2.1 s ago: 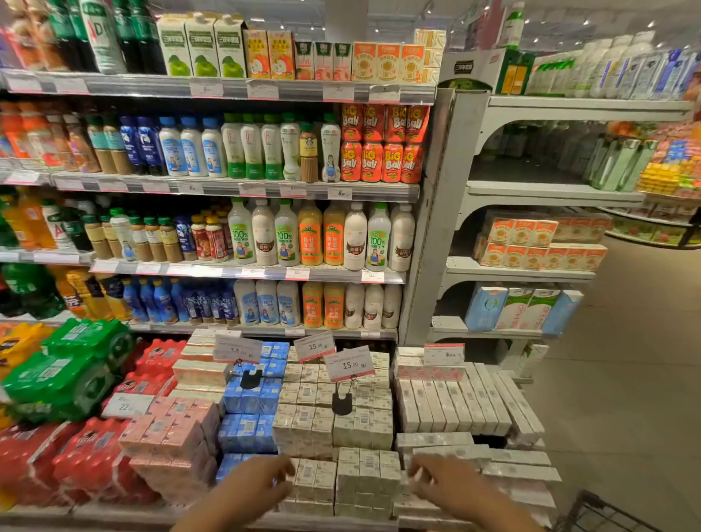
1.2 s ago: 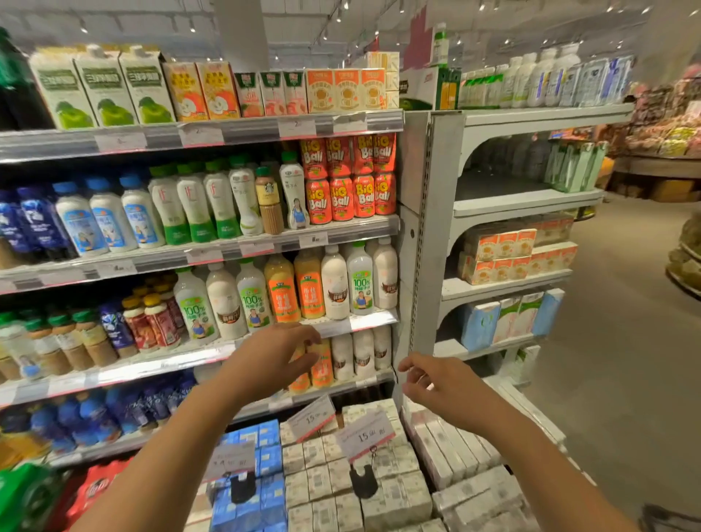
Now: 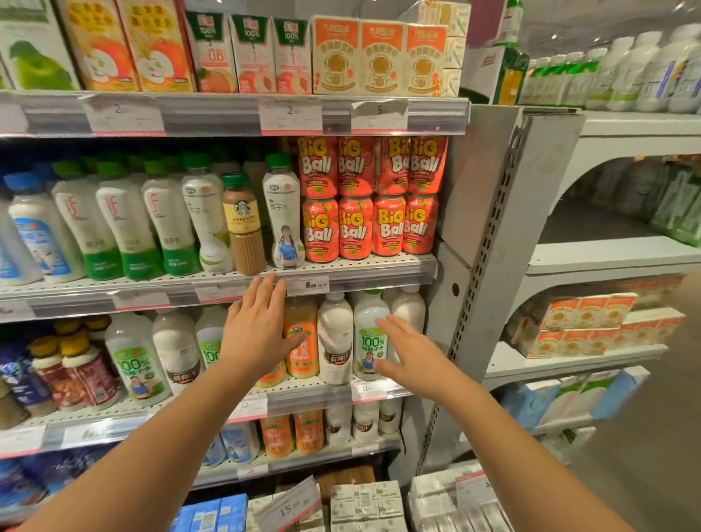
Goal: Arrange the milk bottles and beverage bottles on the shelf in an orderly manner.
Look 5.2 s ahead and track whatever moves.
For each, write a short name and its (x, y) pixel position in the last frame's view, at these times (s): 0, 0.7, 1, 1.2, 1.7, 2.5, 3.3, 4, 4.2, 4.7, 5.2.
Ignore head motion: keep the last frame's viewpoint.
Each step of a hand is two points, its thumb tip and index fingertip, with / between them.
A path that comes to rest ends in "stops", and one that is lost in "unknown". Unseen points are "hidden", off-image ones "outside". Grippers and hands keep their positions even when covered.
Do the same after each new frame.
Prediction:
large green-capped 100% coconut water bottle: (370, 336) (367, 337) (368, 337) (369, 337) (373, 350) (390, 406) (300, 404) (252, 396) (231, 395) (151, 389) (143, 365)
white coconut milk bottle with white cap: (177, 349) (177, 349) (177, 349) (177, 349) (177, 349) (177, 349) (184, 357) (182, 359) (168, 376) (106, 448) (69, 478)
left hand: (310, 331)/(281, 277) (302, 334)/(278, 278) (306, 328)/(277, 275) (304, 329)/(277, 275) (307, 330)/(279, 273) (304, 332)/(286, 282) (183, 353)/(160, 322) (181, 329)/(161, 329) (163, 351)/(152, 346) (74, 422)/(65, 413) (37, 454)/(30, 446)
right hand: (372, 359)/(376, 316) (357, 312)/(379, 308) (358, 305)/(379, 309) (361, 306)/(386, 309) (369, 334)/(390, 326) (383, 383)/(399, 371) (299, 386)/(313, 350) (255, 381)/(264, 366) (229, 377)/(243, 357) (153, 372)/(162, 352) (139, 341)/(156, 334)

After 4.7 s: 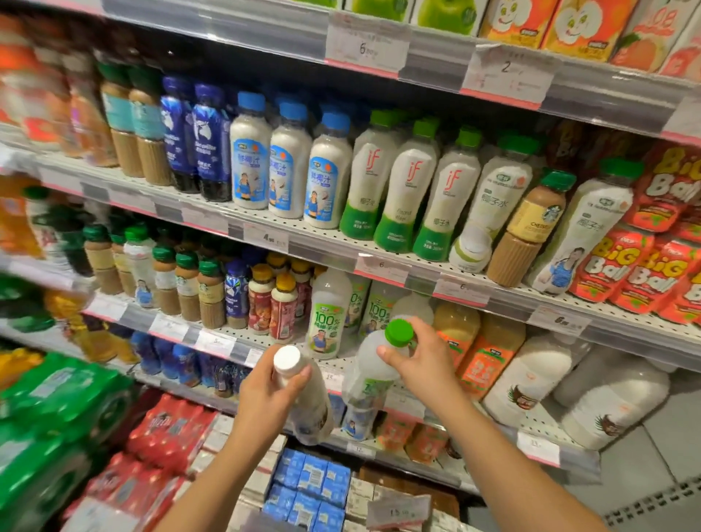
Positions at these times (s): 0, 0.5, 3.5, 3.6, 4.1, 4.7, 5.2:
large green-capped 100% coconut water bottle: (375, 366) (360, 334) (362, 325) stops
white coconut milk bottle with white cap: (305, 395) (273, 409) (500, 473) (508, 472) (524, 460) (539, 453) (585, 439)
left hand: (310, 370)/(301, 357) (282, 389)/(278, 379) (457, 393)/(448, 382) (377, 349)/(369, 335) (350, 291)/(323, 279) (341, 285)/(328, 272) (455, 361)/(462, 342)
right hand: (378, 349)/(391, 333) (358, 307)/(373, 305) (451, 498)/(482, 428) (481, 495)/(518, 437) (496, 467)/(532, 429) (514, 459)/(549, 424) (566, 436)/(600, 416)

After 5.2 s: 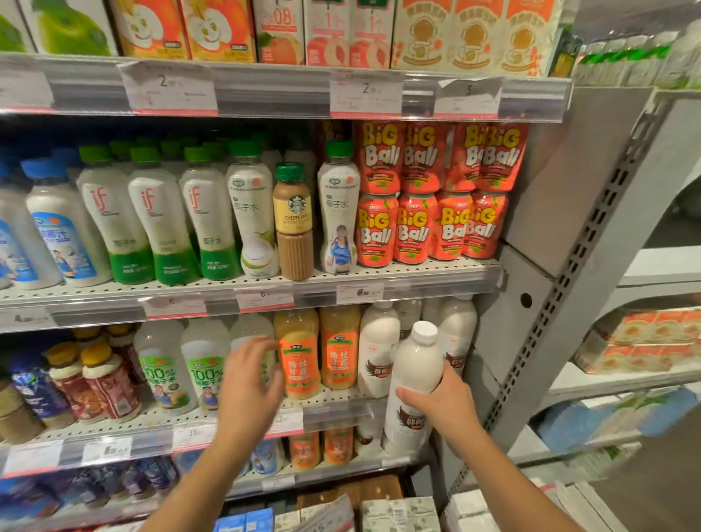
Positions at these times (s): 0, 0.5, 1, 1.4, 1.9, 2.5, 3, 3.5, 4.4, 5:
white coconut milk bottle with white cap: (413, 387) (423, 352) (418, 345) (417, 340) (415, 333) (410, 354) stops
Starbucks latte bottle with yellow label: (294, 223) (294, 223) (294, 223) (294, 223) (294, 223) (294, 223) (294, 223) (294, 224) (306, 424) outside
left hand: (278, 368)/(280, 347) (373, 337)/(376, 291) (375, 332)/(374, 289) (377, 335)/(376, 289) (389, 332)/(384, 287) (263, 338)/(260, 297) (240, 345)/(241, 292) (237, 348)/(238, 298) (202, 480)/(211, 452) outside
right hand: (396, 393)/(423, 361) (405, 358)/(433, 340) (402, 350)/(438, 347) (408, 344)/(438, 338) (411, 345)/(434, 338) (337, 294)/(334, 281) (279, 205)/(288, 147) (266, 180)/(287, 155) (244, 423)/(286, 390) outside

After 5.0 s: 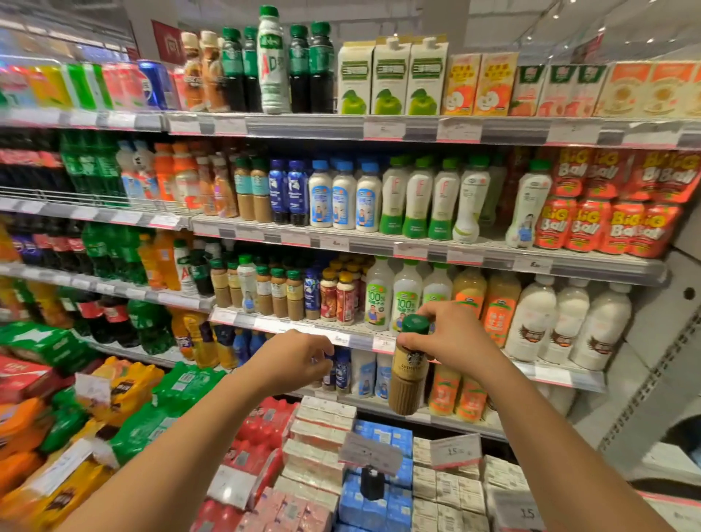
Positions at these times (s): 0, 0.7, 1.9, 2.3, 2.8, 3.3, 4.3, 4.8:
Starbucks latte bottle with yellow label: (410, 365) (301, 335) (282, 302) (276, 297) (254, 291) (241, 285) (247, 286) (248, 284)
small white coconut water bottle with green cap: (248, 283) (248, 283) (248, 283) (247, 285) (231, 291) (174, 292) (159, 307) (202, 307)
left hand: (332, 360)/(332, 353) (226, 331)/(233, 323) (229, 275)/(234, 253) (246, 272)/(251, 253) (223, 283)/(224, 267) (162, 282)/(154, 267) (147, 296)/(138, 280) (194, 288)/(186, 274)
right hand: (395, 337)/(419, 331) (289, 308)/(306, 305) (274, 285)/(286, 282) (266, 282)/(277, 278) (248, 277)/(257, 272) (233, 276)/(248, 267) (239, 269)/(249, 261) (191, 307)/(208, 288)

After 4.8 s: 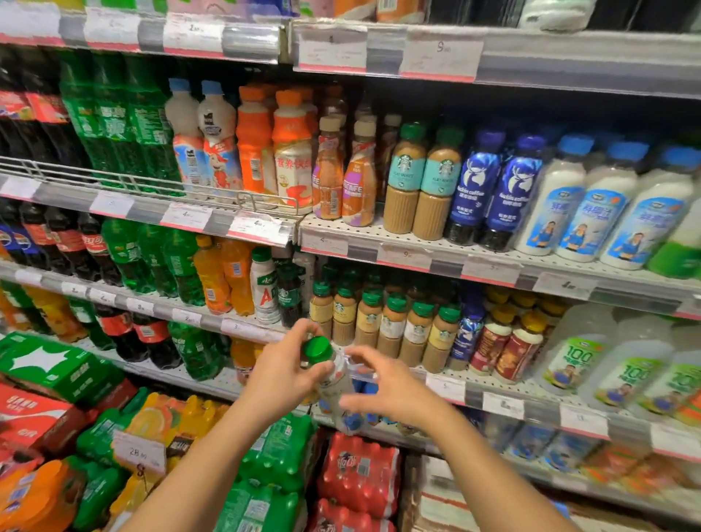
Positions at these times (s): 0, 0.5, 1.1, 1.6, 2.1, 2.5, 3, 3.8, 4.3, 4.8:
small white coconut water bottle with green cap: (334, 384) (431, 409) (462, 403) (451, 402) (470, 417) (475, 428) (511, 428) (652, 434) outside outside
left hand: (334, 364)/(320, 340) (346, 308)/(346, 298) (347, 298)/(338, 289) (348, 311)/(337, 289) (320, 293)/(329, 285) (321, 296)/(332, 280) (333, 297)/(345, 274) (535, 340)/(562, 305) outside outside
right hand: (337, 403)/(342, 352) (409, 416)/(430, 385) (442, 413)/(468, 392) (431, 411)/(456, 386) (445, 423)/(471, 400) (452, 439)/(475, 410) (483, 435)/(510, 409) (613, 429)/(640, 400) outside outside

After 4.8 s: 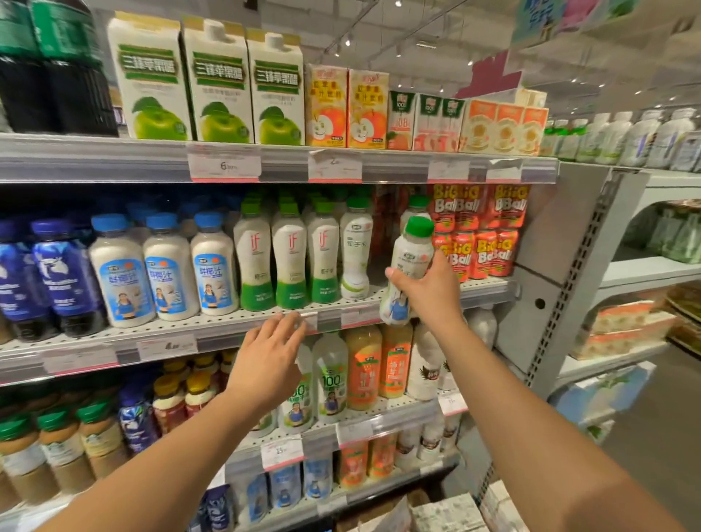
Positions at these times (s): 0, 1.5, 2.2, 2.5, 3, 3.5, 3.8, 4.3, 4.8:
small white coconut water bottle with green cap: (406, 271) (388, 248) (386, 247) (386, 247) (386, 247) (386, 247) (386, 247) hidden hidden
left hand: (291, 373)/(304, 328) (295, 375)/(303, 321) (299, 376)/(306, 318) (270, 381)/(274, 358) (72, 428)/(91, 404) outside outside outside outside
right hand: (387, 270)/(414, 260) (384, 278)/(400, 281) (369, 314)/(382, 305) (319, 391)/(319, 369) (180, 425)/(190, 396) outside outside outside outside

